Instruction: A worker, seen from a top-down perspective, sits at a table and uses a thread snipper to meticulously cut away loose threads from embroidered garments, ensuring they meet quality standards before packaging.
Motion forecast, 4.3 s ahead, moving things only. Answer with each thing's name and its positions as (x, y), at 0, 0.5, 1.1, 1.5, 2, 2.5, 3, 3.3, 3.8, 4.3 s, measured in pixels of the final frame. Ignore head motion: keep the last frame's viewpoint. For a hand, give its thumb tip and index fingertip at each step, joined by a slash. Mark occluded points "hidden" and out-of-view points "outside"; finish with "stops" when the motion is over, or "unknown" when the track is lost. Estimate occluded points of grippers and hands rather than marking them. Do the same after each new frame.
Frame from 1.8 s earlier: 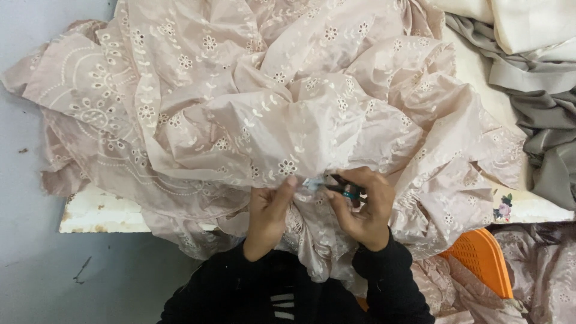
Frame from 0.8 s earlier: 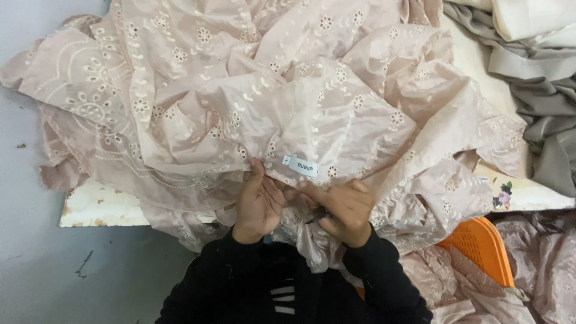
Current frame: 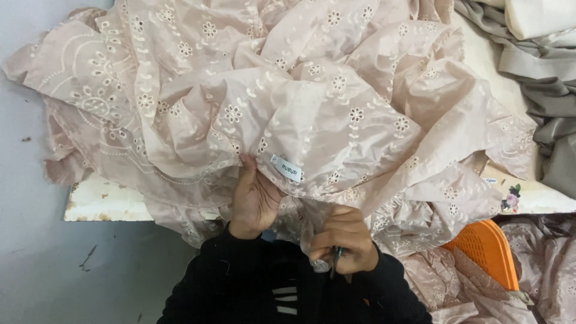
teal-handled thread snipper: (335, 257) (309, 202) (321, 209) (328, 214) (355, 189) (360, 236) (357, 245) (338, 234) (339, 237) (323, 223)
pale pink embroidered garment: (308, 112) (306, 114) (305, 114) (304, 114) (306, 116) (292, 124) (292, 134) (294, 129) (298, 125) (302, 128)
left hand: (246, 160)/(256, 155) (250, 167)/(266, 156) (242, 164)/(265, 152) (274, 176)/(282, 160) (269, 172)/(260, 189) (190, 174)/(165, 154) (291, 209)/(286, 198) (294, 209)/(285, 208) (310, 219)/(304, 186) (313, 225)/(309, 186)
right hand: (308, 247)/(310, 245) (307, 204)/(313, 192) (305, 210)/(303, 212) (313, 192)/(313, 181) (328, 175)/(327, 178) (343, 216)/(350, 209) (334, 227)/(340, 236) (308, 225)/(314, 222) (325, 235)/(338, 221) (320, 223)/(324, 215)

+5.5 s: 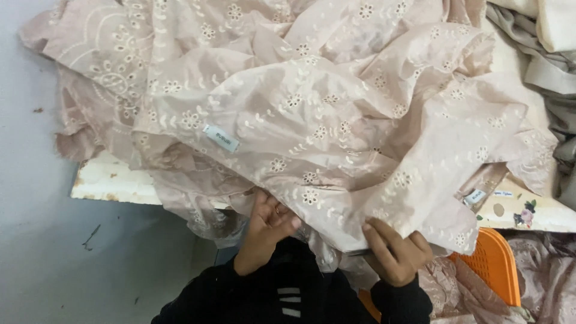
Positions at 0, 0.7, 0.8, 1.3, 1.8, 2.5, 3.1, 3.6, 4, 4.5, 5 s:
teal-handled thread snipper: (362, 252) (355, 258) (357, 233) (365, 208) (324, 204) (364, 242) (347, 218) (373, 266) (353, 225) (363, 242) (345, 210)
pale pink embroidered garment: (317, 124) (316, 123) (319, 123) (320, 123) (320, 126) (318, 124) (323, 113) (353, 120) (345, 120) stops
left hand: (299, 223)/(282, 185) (297, 220)/(301, 199) (298, 222)/(302, 206) (296, 231)/(304, 218) (301, 232)/(312, 222) (308, 226)/(302, 174) (206, 151)/(145, 138) (355, 106)/(347, 118) (276, 97)/(293, 80) (346, 182)/(327, 179) (320, 187)/(314, 188)
right hand: (355, 241)/(368, 226) (330, 257)/(327, 235) (331, 225)/(331, 215) (345, 200)/(349, 190) (321, 202)/(326, 195) (349, 226)/(352, 218) (332, 216)/(338, 199) (376, 240)/(375, 241) (358, 225)/(352, 209) (359, 240)/(352, 220) (346, 210)/(353, 201)

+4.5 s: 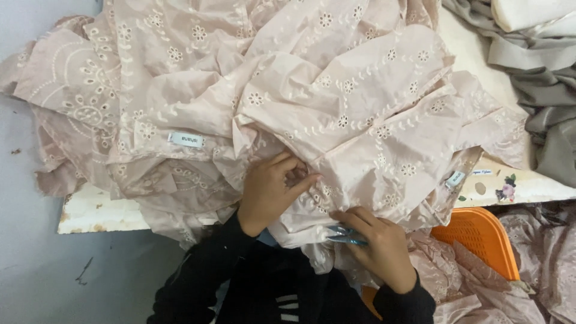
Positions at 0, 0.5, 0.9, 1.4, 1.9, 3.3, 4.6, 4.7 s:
teal-handled thread snipper: (347, 236) (321, 206) (305, 186) (317, 181) (318, 180) (361, 203) (539, 166) (552, 164)
pale pink embroidered garment: (311, 121) (306, 120) (303, 117) (303, 118) (303, 116) (303, 118) (333, 100) (332, 102)
left hand: (320, 179)/(303, 178) (294, 187)/(290, 188) (299, 192)/(295, 192) (301, 177)/(284, 151) (297, 173)/(282, 154) (277, 172)/(274, 155) (249, 175)/(239, 145) (249, 175)/(238, 151)
right hand: (343, 234)/(334, 215) (322, 207)/(327, 197) (313, 182)/(312, 180) (324, 179)/(322, 178) (318, 180)/(318, 172) (346, 201)/(360, 186) (556, 137)/(553, 130) (544, 148)/(550, 151)

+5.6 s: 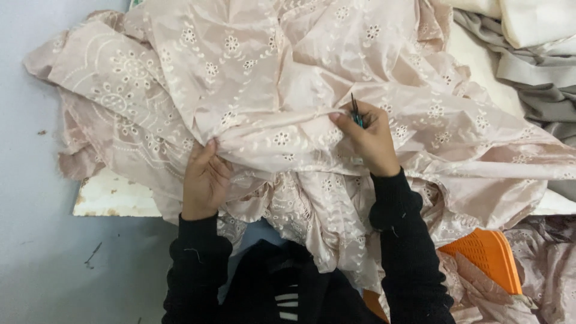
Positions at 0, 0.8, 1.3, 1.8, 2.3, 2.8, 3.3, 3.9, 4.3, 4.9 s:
teal-handled thread snipper: (356, 113) (319, 220) (325, 213) (352, 188) (356, 196) (359, 201) (341, 205) (332, 207) (326, 215) (332, 230)
pale pink embroidered garment: (333, 121) (322, 135) (327, 131) (333, 126) (337, 126) (331, 123) (337, 123) (332, 124) (319, 125) (324, 126)
left hand: (213, 139)/(212, 131) (288, 176)/(287, 173) (305, 180)/(313, 173) (327, 193)/(325, 181) (326, 183)/(324, 180) (325, 217)/(333, 186) (325, 189)/(342, 164) (289, 179)/(291, 180) (273, 227)/(284, 202) (287, 205)/(283, 189)
right hand: (327, 113)/(335, 114) (310, 228)/(306, 213) (316, 207)/(315, 198) (323, 182)/(320, 185) (336, 197)/(343, 192) (340, 201)/(347, 199) (323, 206)/(329, 199) (312, 205)/(318, 205) (307, 213)/(314, 199) (311, 216)/(309, 207)

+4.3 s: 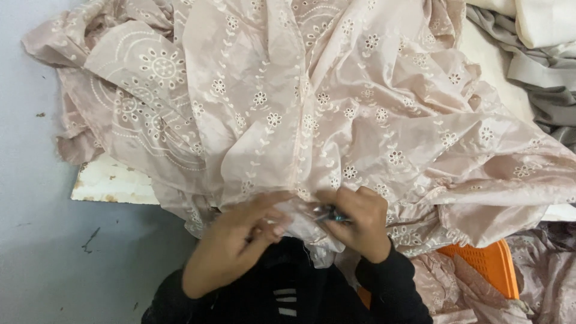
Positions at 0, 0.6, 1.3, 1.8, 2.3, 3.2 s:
teal-handled thread snipper: (330, 213) (336, 228) (329, 205) (320, 208) (512, 104) (519, 91)
pale pink embroidered garment: (328, 121) (332, 123) (334, 126) (332, 126) (395, 130) (385, 113)
left hand: (278, 223)/(289, 198) (292, 202)/(288, 185) (290, 204)/(290, 192) (293, 208)/(292, 195) (276, 215)/(266, 198) (231, 124)/(270, 74)
right hand: (312, 210)/(319, 197) (315, 213)/(314, 204) (317, 209)/(324, 197) (308, 215)/(317, 201) (487, 106)/(494, 111) (488, 77)/(507, 81)

